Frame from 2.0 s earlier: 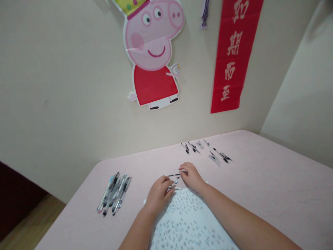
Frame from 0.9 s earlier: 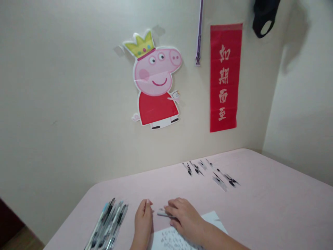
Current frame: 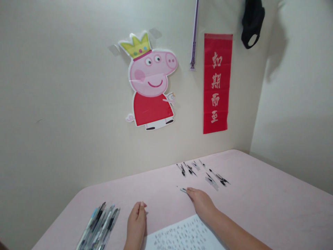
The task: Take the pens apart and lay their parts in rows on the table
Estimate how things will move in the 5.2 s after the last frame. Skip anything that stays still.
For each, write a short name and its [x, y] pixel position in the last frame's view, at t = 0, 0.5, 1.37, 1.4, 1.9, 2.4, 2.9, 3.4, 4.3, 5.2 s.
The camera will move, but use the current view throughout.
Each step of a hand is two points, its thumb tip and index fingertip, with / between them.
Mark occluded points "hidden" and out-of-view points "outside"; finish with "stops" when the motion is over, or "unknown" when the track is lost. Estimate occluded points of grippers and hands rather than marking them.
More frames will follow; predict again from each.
pale blue pen parts: [185, 191] [202, 186] [207, 191] stops
clear pen barrel: hidden hidden hidden hidden hidden hidden hidden [118, 216] [131, 210] [164, 218]
left hand: [145, 201]/[146, 208] [147, 202]/[147, 207] [149, 203]/[149, 208] [149, 203]/[149, 208] [149, 206]/[149, 209] [145, 209]/[146, 213] [119, 213]/[117, 212] [119, 214]/[119, 211] [132, 209]/[132, 212] [165, 218]/[166, 219]
right hand: [192, 197]/[184, 190] [210, 193]/[203, 192] [184, 204]/[177, 200] [181, 209]/[175, 206] [171, 226]/[166, 228] [173, 224]/[166, 225] [173, 222]/[166, 225] [173, 222]/[166, 225] [173, 222]/[166, 226] [169, 213]/[169, 216]

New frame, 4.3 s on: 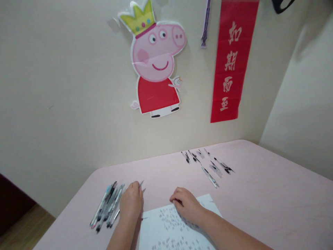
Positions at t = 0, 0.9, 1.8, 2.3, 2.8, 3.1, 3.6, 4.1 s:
clear pen barrel: [138, 189] [168, 197] stops
left hand: [139, 188]/[139, 190] [169, 198]/[169, 198] [165, 197]/[168, 198] [165, 197]/[168, 200] [164, 197]/[165, 199] [164, 196]/[167, 198] [164, 198]/[167, 199] [165, 198]/[167, 204]
right hand: [176, 201]/[169, 204] [172, 193]/[173, 196] [174, 189]/[179, 194] [174, 190]/[178, 195] [173, 189]/[176, 196] [173, 189]/[178, 200] [173, 190]/[179, 203] [173, 193]/[180, 202]

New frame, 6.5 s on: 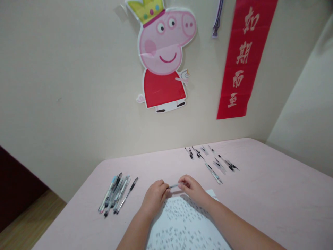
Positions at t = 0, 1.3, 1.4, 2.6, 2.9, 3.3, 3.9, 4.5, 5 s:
clear pen barrel: [172, 186] [162, 186] [161, 185] [165, 185] [162, 184] [165, 186] [164, 187] [169, 190] [169, 189]
thin black ink refill: hidden [171, 182] [169, 182] [178, 185] [185, 178] [186, 178] [186, 178] [192, 181] [190, 180]
left hand: [169, 189]/[170, 193] [164, 186]/[166, 187] [163, 186]/[165, 187] [165, 187]/[168, 188] [160, 185]/[164, 184] [161, 188]/[167, 185] [161, 186]/[167, 183] [168, 193]/[171, 192] [168, 193]/[173, 189]
right hand: [179, 185]/[179, 185] [187, 176]/[186, 177] [188, 176]/[187, 177] [181, 186]/[178, 186] [188, 179]/[186, 180] [191, 177]/[188, 179] [187, 179]/[186, 180] [178, 195]/[173, 196] [180, 188]/[176, 191]

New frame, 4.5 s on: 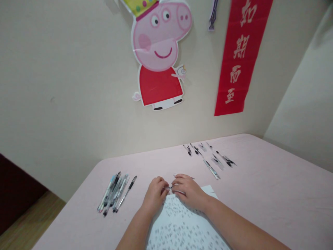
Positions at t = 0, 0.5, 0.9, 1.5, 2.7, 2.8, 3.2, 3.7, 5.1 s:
clear pen barrel: [167, 187] [168, 186] [167, 188] [165, 190] [164, 186] [166, 185] hidden hidden [180, 153]
thin black ink refill: [189, 178] [188, 177] [187, 176] [185, 176] [172, 183] [171, 184] hidden hidden [183, 152]
left hand: [166, 190]/[170, 189] [166, 190]/[172, 186] [171, 197]/[173, 182] [159, 184]/[160, 180] [160, 187]/[164, 179] [158, 184]/[160, 178] [154, 179]/[153, 173] stops
right hand: [176, 192]/[171, 193] [178, 185]/[175, 188] [180, 182]/[175, 182] [187, 177]/[184, 172] [169, 191]/[165, 178] [169, 195]/[163, 178] [166, 185]/[161, 180] [178, 161]/[173, 156] [175, 185]/[174, 183]

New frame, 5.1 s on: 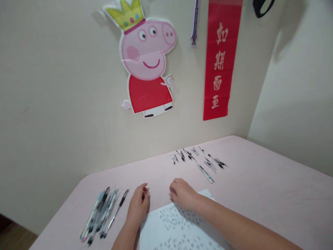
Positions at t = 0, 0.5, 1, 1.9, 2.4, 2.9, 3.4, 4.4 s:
clear pen with black grip: [117, 212] [117, 212] [117, 212] [120, 206] [122, 205] [145, 199] [156, 203] [155, 206]
left hand: [148, 193]/[148, 185] [150, 197]/[152, 193] [150, 196]/[153, 195] [124, 198]/[127, 191] [126, 198]/[129, 190] [150, 193]/[153, 183] [162, 201]/[167, 190] [168, 201]/[169, 205]
right hand: [171, 195]/[170, 193] [173, 201]/[171, 203] [172, 201]/[171, 205] [174, 202]/[171, 205] [173, 201]/[171, 205] [173, 201]/[171, 204] [173, 196]/[169, 189] [172, 199]/[168, 198]

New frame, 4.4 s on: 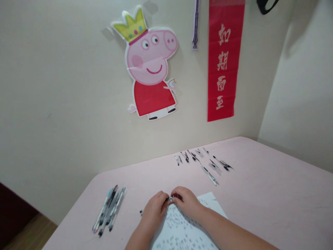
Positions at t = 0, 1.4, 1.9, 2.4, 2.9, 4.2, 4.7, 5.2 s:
clear pen with black grip: [158, 204] [159, 204] [157, 205] [157, 205] [154, 205] [148, 205] [153, 204] [156, 203]
left hand: [170, 201]/[171, 204] [171, 201]/[171, 205] [170, 200]/[170, 205] [170, 200]/[170, 204] [165, 200]/[166, 202] [161, 197]/[161, 201] [163, 198]/[165, 203] [168, 200]/[169, 204]
right hand: [175, 199]/[171, 198] [174, 200]/[171, 199] [174, 199]/[170, 200] [173, 199]/[169, 199] [174, 199]/[171, 199] [188, 218]/[181, 217] [174, 197]/[170, 189] [173, 200]/[169, 197]

